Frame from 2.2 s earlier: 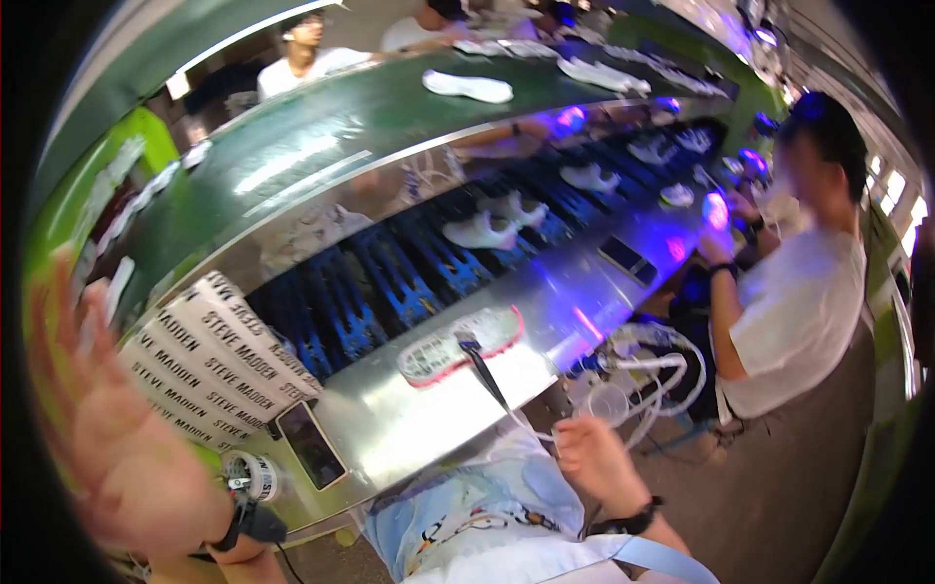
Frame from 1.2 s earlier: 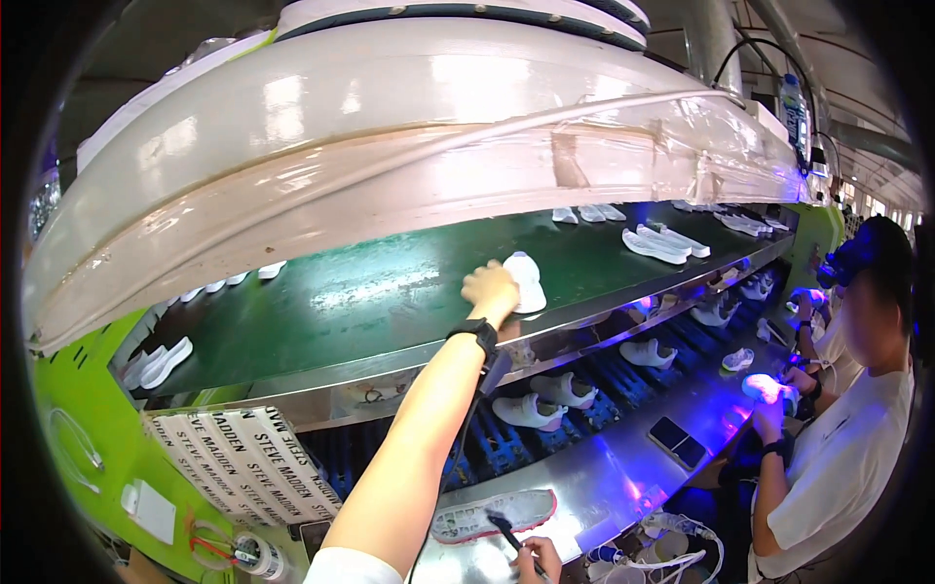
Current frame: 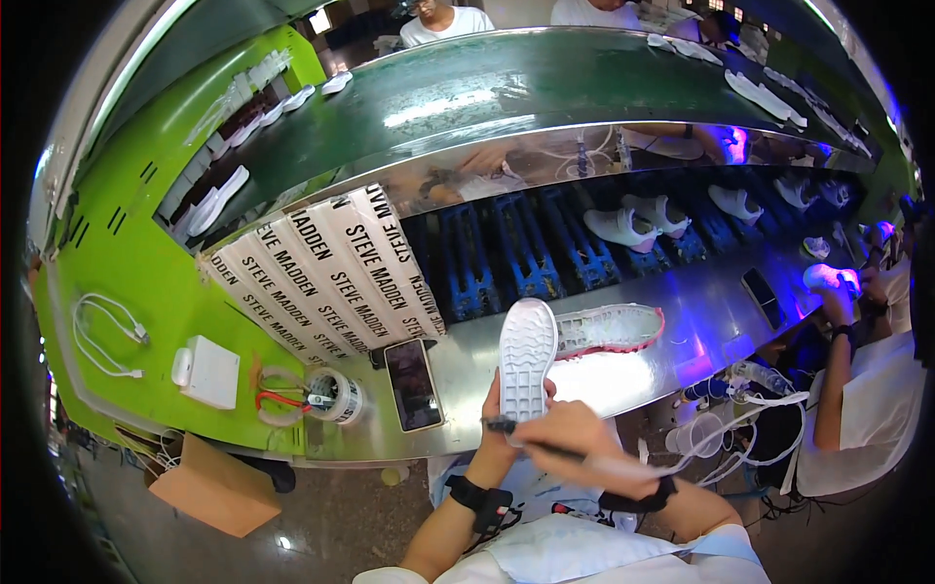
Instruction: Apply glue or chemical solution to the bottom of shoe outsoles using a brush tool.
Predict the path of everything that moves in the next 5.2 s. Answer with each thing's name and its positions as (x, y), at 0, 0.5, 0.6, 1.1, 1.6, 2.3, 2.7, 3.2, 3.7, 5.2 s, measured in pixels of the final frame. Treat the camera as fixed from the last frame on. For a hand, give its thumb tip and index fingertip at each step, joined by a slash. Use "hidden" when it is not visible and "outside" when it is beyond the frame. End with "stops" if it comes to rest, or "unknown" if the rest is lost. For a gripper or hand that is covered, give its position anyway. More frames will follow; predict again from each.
black glue brush with tube: (541, 444) (568, 412) (572, 436) (611, 365) (594, 377) (617, 401) (692, 344) (706, 370) (684, 379) (689, 336)
white shoe outsole: (526, 365) (571, 376) (571, 401) (556, 361) (541, 338) (599, 366) (597, 354) (594, 68) stops
left hand: (500, 370)/(535, 362) (542, 348)/(566, 356) (562, 363)/(580, 376) (530, 359)/(569, 340) (516, 336)/(562, 321) (588, 338)/(603, 346) (608, 334)/(622, 339) (506, 222)/(552, 229) (418, 411)/(419, 395) (774, 110)/(768, 103)
right hand: (537, 446)/(526, 435) (562, 437)/(546, 428) (572, 446)/(555, 438) (585, 385)/(579, 367) (575, 381)/(564, 377) (604, 411)/(597, 409) (690, 357)/(680, 363) (744, 365)/(716, 374) (720, 373)/(702, 371) (673, 357)/(667, 349)

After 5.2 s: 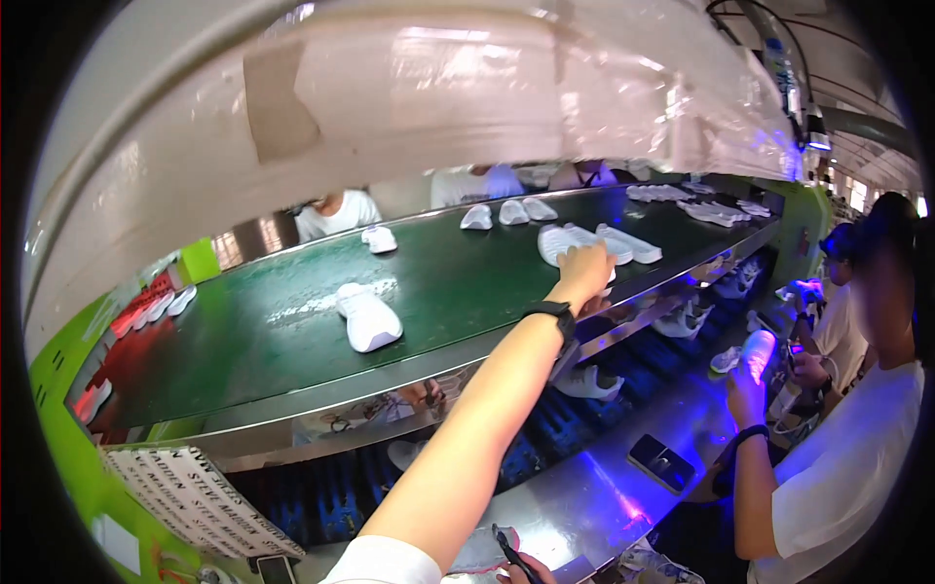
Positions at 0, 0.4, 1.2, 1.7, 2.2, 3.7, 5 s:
black glue brush with tube: (514, 558) (525, 568) outside outside outside outside (533, 578)
white shoe outsole: (564, 250) (492, 275) (389, 574) outside (411, 581) outside (364, 282)
left hand: (607, 263)/(602, 255) (471, 299)/(451, 273) outside/(385, 581) outside (374, 579)/(410, 570) outside/(451, 583) (340, 228)/(321, 241)
right hand: (509, 573)/(507, 563) (523, 574)/(520, 562) outside outside outside outside outside/(551, 570)

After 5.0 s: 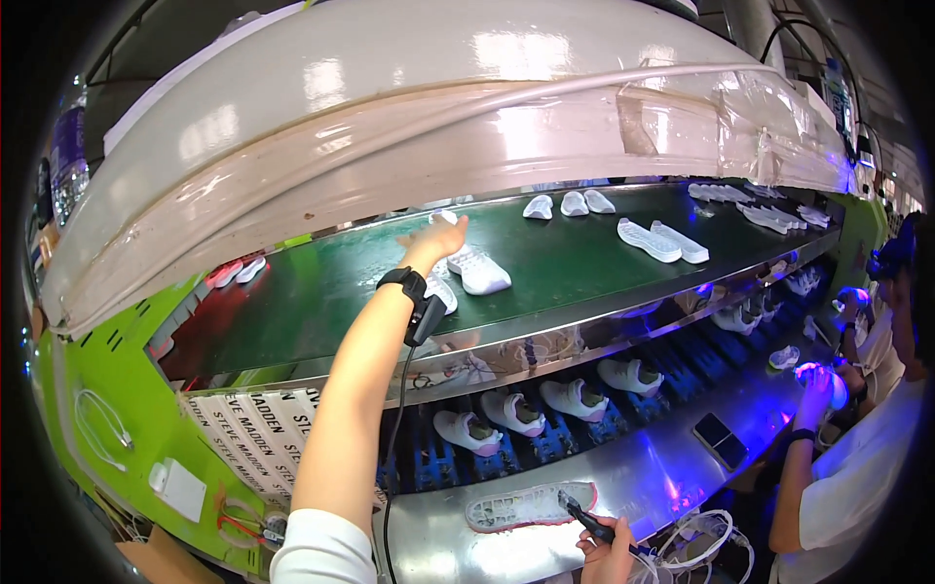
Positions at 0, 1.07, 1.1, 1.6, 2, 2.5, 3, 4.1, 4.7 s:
black glue brush with tube: (589, 521) (604, 507) (601, 510) (481, 560) (477, 570) (503, 546) (468, 578) (595, 545) (617, 509)
white shoe outsole: (647, 241) (492, 422) (476, 456) (468, 532) (489, 529) (480, 516) (463, 513) (532, 443) (436, 268)
white shoe outsole: (679, 241) (679, 241) (679, 241) (679, 241) (679, 241) (679, 241) (679, 241) (679, 241) (656, 244)
left hand: (462, 215)/(438, 224) (477, 415)/(502, 391) (444, 459)/(479, 437) (438, 529)/(470, 523) (463, 507)/(493, 516) (451, 508)/(490, 499) (440, 505)/(483, 494) (519, 420)/(566, 427) (659, 279)/(660, 255)
right hand: (595, 536)/(604, 516) (603, 517)/(605, 503) (603, 518)/(605, 504) (472, 568)/(468, 554) outside/(453, 574) (500, 560)/(492, 546) (473, 581)/(465, 581) (636, 534)/(605, 548) (651, 510)/(627, 506)

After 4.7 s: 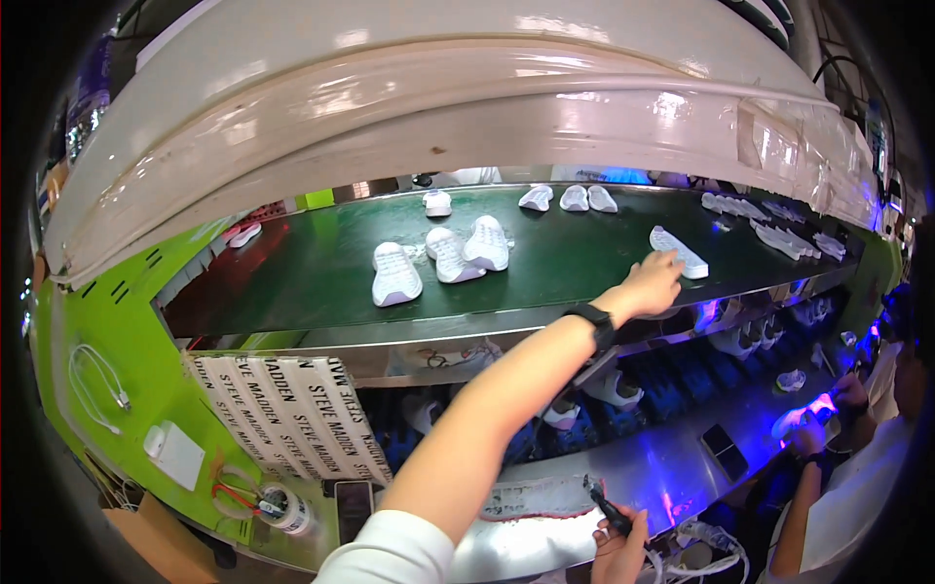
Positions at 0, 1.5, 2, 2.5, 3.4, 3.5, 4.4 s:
black glue brush with tube: (611, 512) (490, 541) (473, 571) (506, 551) (504, 582) (504, 570) (566, 510)
white shoe outsole: (678, 253) (465, 523) (492, 533) (482, 518) (501, 519) (514, 524) (494, 523)
left hand: (677, 287)/(680, 264) (440, 519)/(470, 515) (465, 512)/(487, 521) (454, 504)/(493, 500) (478, 498)/(513, 510) (488, 511)/(513, 515) (485, 507)/(516, 511)
right hand: (643, 517)/(620, 511) (468, 550)/(467, 535) outside/(452, 574) (498, 572)/(490, 554) (484, 575)/(480, 573) (488, 578)/(485, 573) (559, 521)/(555, 520)

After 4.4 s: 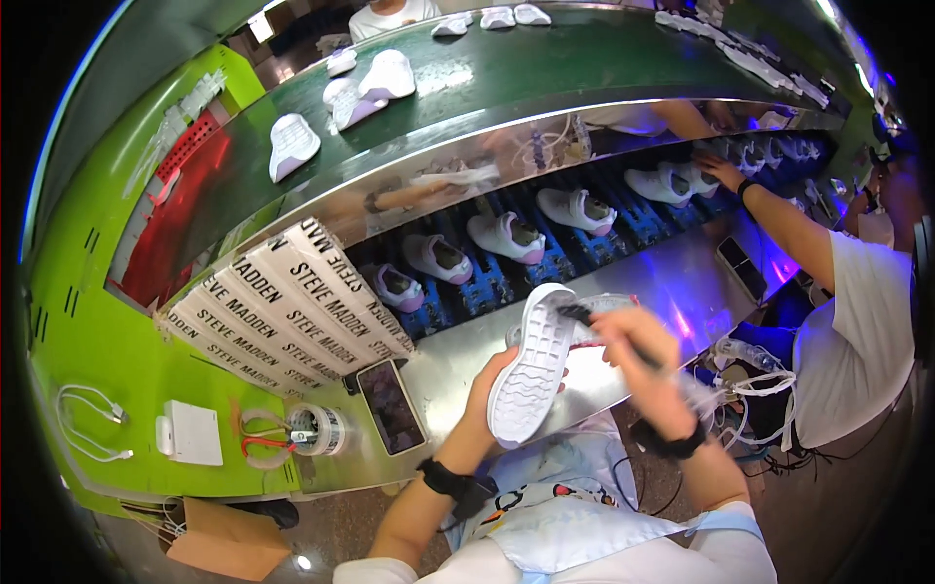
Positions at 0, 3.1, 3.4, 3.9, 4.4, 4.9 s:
black glue brush with tube: (611, 331) (615, 363) stops
white shoe outsole: (532, 365) (418, 88) stops
clear plastic cup: (684, 418) (684, 418) (693, 423) (665, 455) (572, 485) (593, 485)
right hand: (608, 345)/(603, 345) (813, 419)/(799, 408) (713, 412)/(720, 408) (707, 447)/(707, 425) (618, 480)/(607, 454) (592, 450)/(571, 443)

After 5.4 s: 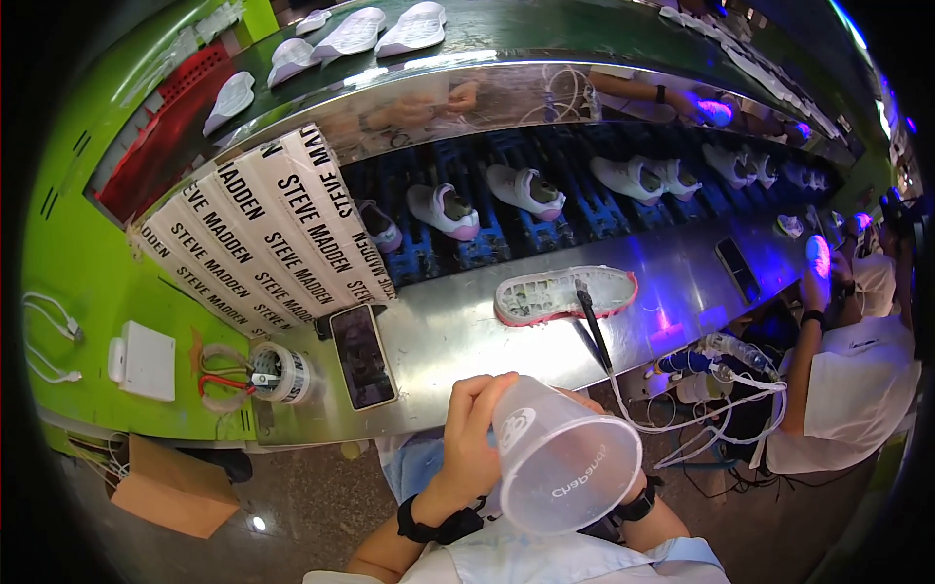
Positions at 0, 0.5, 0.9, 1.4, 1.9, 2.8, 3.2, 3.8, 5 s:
clear plastic cup: (562, 454) (556, 446) (549, 442) (563, 436) (546, 431) (555, 442) (545, 435) (537, 424) (533, 404)
right hand: (568, 397)/(536, 394) (562, 400)/(535, 392) (557, 396)/(521, 407) (578, 388)/(537, 406) (537, 416)/(524, 396) (558, 397)/(518, 414) (555, 394)/(535, 384) (550, 401)/(537, 385) (546, 407)/(534, 390)

